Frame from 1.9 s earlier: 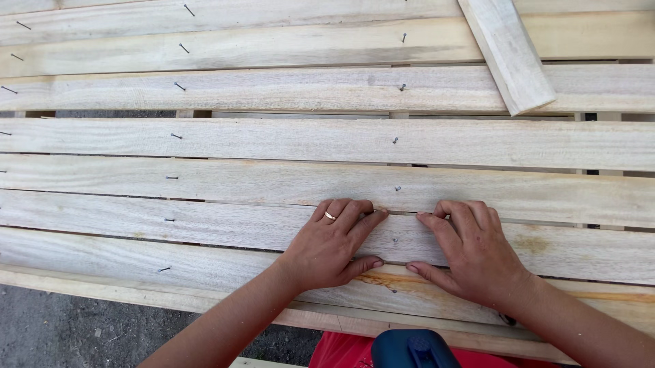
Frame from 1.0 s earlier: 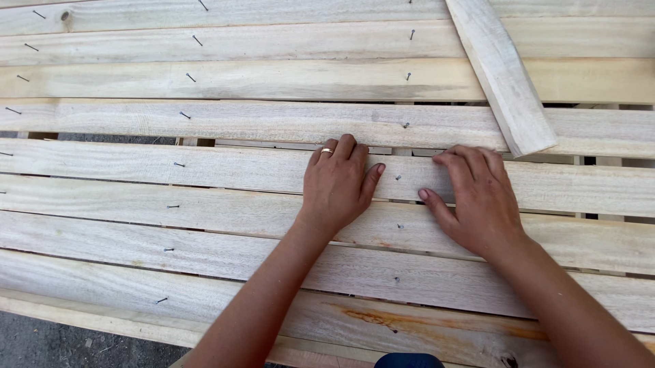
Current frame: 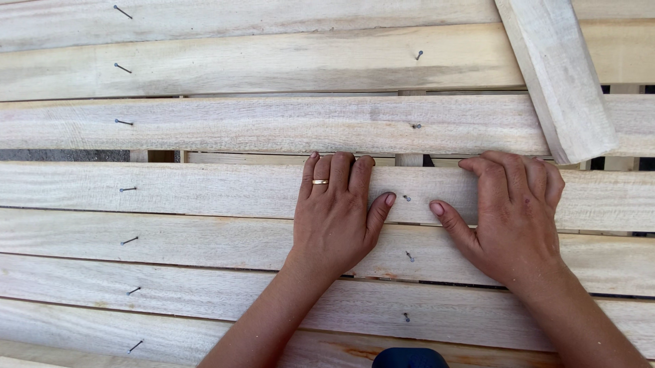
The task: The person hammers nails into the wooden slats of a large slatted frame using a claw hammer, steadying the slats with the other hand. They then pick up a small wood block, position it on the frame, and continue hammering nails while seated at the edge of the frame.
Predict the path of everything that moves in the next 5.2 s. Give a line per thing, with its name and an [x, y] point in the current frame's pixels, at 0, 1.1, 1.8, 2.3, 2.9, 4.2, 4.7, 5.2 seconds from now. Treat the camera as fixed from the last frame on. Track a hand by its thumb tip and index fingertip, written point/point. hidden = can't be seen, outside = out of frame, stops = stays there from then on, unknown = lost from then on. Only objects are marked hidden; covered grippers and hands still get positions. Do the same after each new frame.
claw hammer with wooden handle: outside outside outside outside outside outside outside [595, 271]
left hand: [390, 193]/[363, 159] [380, 243]/[368, 193] [391, 323]/[388, 256] [369, 245]/[377, 200] [368, 217]/[367, 180] [387, 224]/[392, 186] [315, 206]/[308, 168] [359, 289]/[318, 238]
right hand: [431, 206]/[468, 164] [441, 366]/[439, 327] outside/[433, 311] [409, 252]/[414, 235] [414, 235]/[410, 215] outside outside outside/[617, 309]

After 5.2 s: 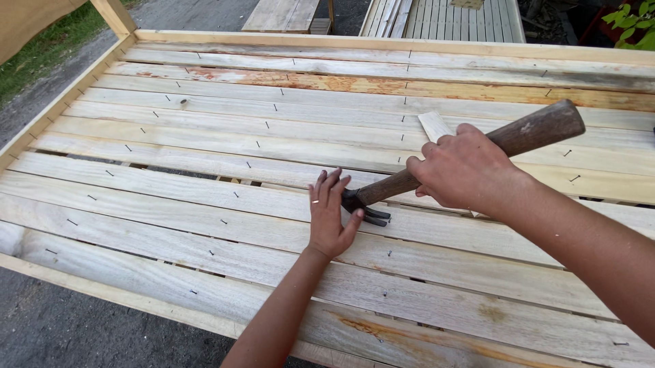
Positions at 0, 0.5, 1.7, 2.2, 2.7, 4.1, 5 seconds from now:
claw hammer with wooden handle: [430, 172] [437, 143] [396, 123] [427, 122] [474, 166] [451, 181] [444, 199]
small metal nail: hidden hidden hidden [386, 205] [359, 201] [394, 209] [395, 209]
left hand: [359, 209]/[347, 178] [407, 192]/[398, 182] [388, 220]/[376, 225] [394, 205]/[390, 211] [368, 203]/[368, 199] [394, 202]/[392, 200] [395, 206]/[391, 203]
right hand: [418, 198]/[429, 171] [429, 127]/[450, 99] [401, 3]/[415, 1] [454, 41]/[473, 53] [528, 200]/[533, 172] [453, 217]/[461, 221] [446, 242]/[459, 239]

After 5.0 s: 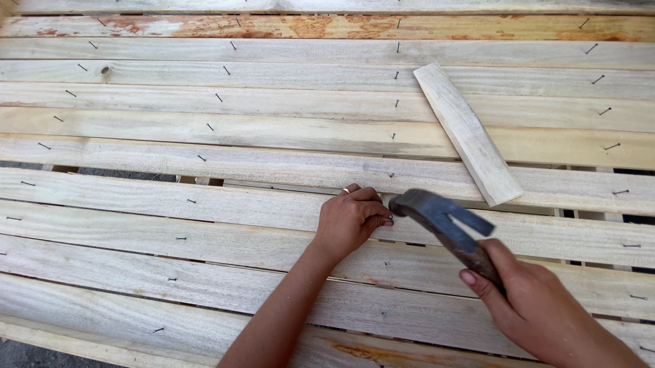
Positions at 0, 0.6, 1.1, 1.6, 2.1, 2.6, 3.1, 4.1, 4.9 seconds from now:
claw hammer with wooden handle: [471, 250] [464, 255] [516, 186] [509, 205] [469, 238] [462, 240] [481, 250] [484, 250] [484, 342]
left hand: [391, 222]/[385, 217] [357, 194]/[358, 190] [378, 209]/[373, 200] [405, 229]/[388, 195] [369, 209]/[371, 199] [367, 208]/[369, 199] [367, 264]/[368, 224] [375, 342]/[375, 294] [348, 283]/[345, 240]
right hand: [463, 278]/[478, 267] [458, 278]/[469, 265] [511, 208]/[540, 199] [511, 234]/[526, 229] [469, 260]/[488, 261] [468, 265]/[485, 268] [497, 279]/[507, 265] [496, 284]/[521, 278] [484, 367]/[496, 348]

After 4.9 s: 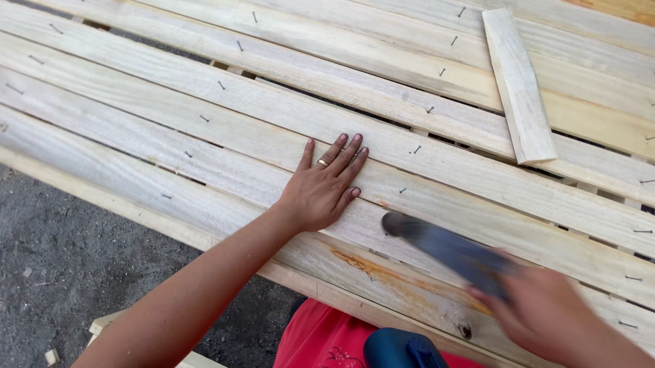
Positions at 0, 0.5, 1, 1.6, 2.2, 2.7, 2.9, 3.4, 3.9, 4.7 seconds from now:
claw hammer with wooden handle: [471, 266] [448, 254] [449, 241] [504, 209] [499, 175] [496, 183] [494, 184] [490, 189] [494, 185] [506, 194]
left hand: [357, 188]/[364, 149] [361, 183]/[367, 143] [357, 179]/[361, 139] [375, 191]/[389, 167] [407, 149]/[400, 115] [396, 168]/[401, 150] [392, 175]/[399, 152] [390, 177]/[393, 154] [390, 174]/[394, 155] [385, 166]/[386, 126]
right hand: [465, 285]/[480, 273] [468, 283]/[477, 265] [454, 267]/[471, 254] [508, 235]/[522, 233] [499, 195]/[514, 200] [497, 203]/[514, 201] [496, 205]/[510, 202] [492, 210]/[514, 217] [494, 205]/[513, 208] [506, 222]/[519, 202]

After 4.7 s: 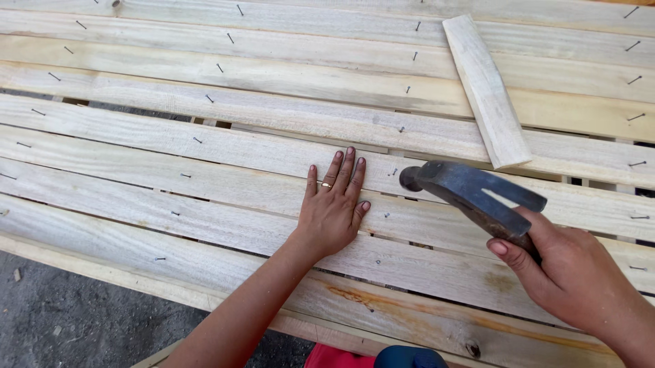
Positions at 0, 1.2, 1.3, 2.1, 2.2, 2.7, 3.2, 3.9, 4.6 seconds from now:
claw hammer with wooden handle: [491, 215] [452, 225] [505, 210] [440, 225] [464, 219] [437, 224] [434, 270] [441, 264] [485, 169]
left hand: [365, 201]/[359, 159] [366, 201]/[363, 160] [365, 199]/[362, 157] [357, 192]/[355, 152] [360, 193]/[359, 153] [357, 191]/[359, 154] [355, 188]/[360, 153] [351, 191]/[358, 160] [364, 190]/[366, 151]
right hand: [495, 247]/[507, 221] [479, 256]/[489, 239] [505, 246]/[508, 222] [456, 255]/[472, 239] [469, 254]/[479, 230] [447, 252]/[464, 241] [457, 298]/[468, 281] [457, 295]/[470, 276] [485, 193]/[507, 200]

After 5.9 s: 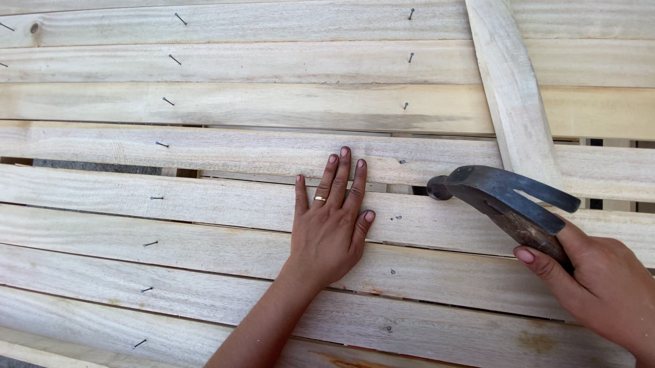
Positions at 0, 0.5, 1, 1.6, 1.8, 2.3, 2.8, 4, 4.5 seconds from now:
claw hammer with wooden handle: [517, 220] [518, 223] [593, 277] [583, 252] [522, 240] [511, 250] [511, 216] [589, 240] [513, 264]
left hand: [370, 209]/[361, 161] [371, 209]/[364, 162] [370, 209]/[366, 161] [372, 210]/[364, 161] [373, 208]/[364, 159] [371, 209]/[362, 162] [355, 190]/[350, 143] [351, 178]/[338, 133] [351, 179]/[338, 133]
right hand: [518, 252]/[544, 256] [516, 258]/[546, 251] [575, 316]/[578, 267] [566, 296]/[574, 249] [520, 277]/[535, 249] [514, 285]/[524, 250] [518, 261]/[537, 229] [605, 240]/[570, 259] [521, 246]/[502, 274]

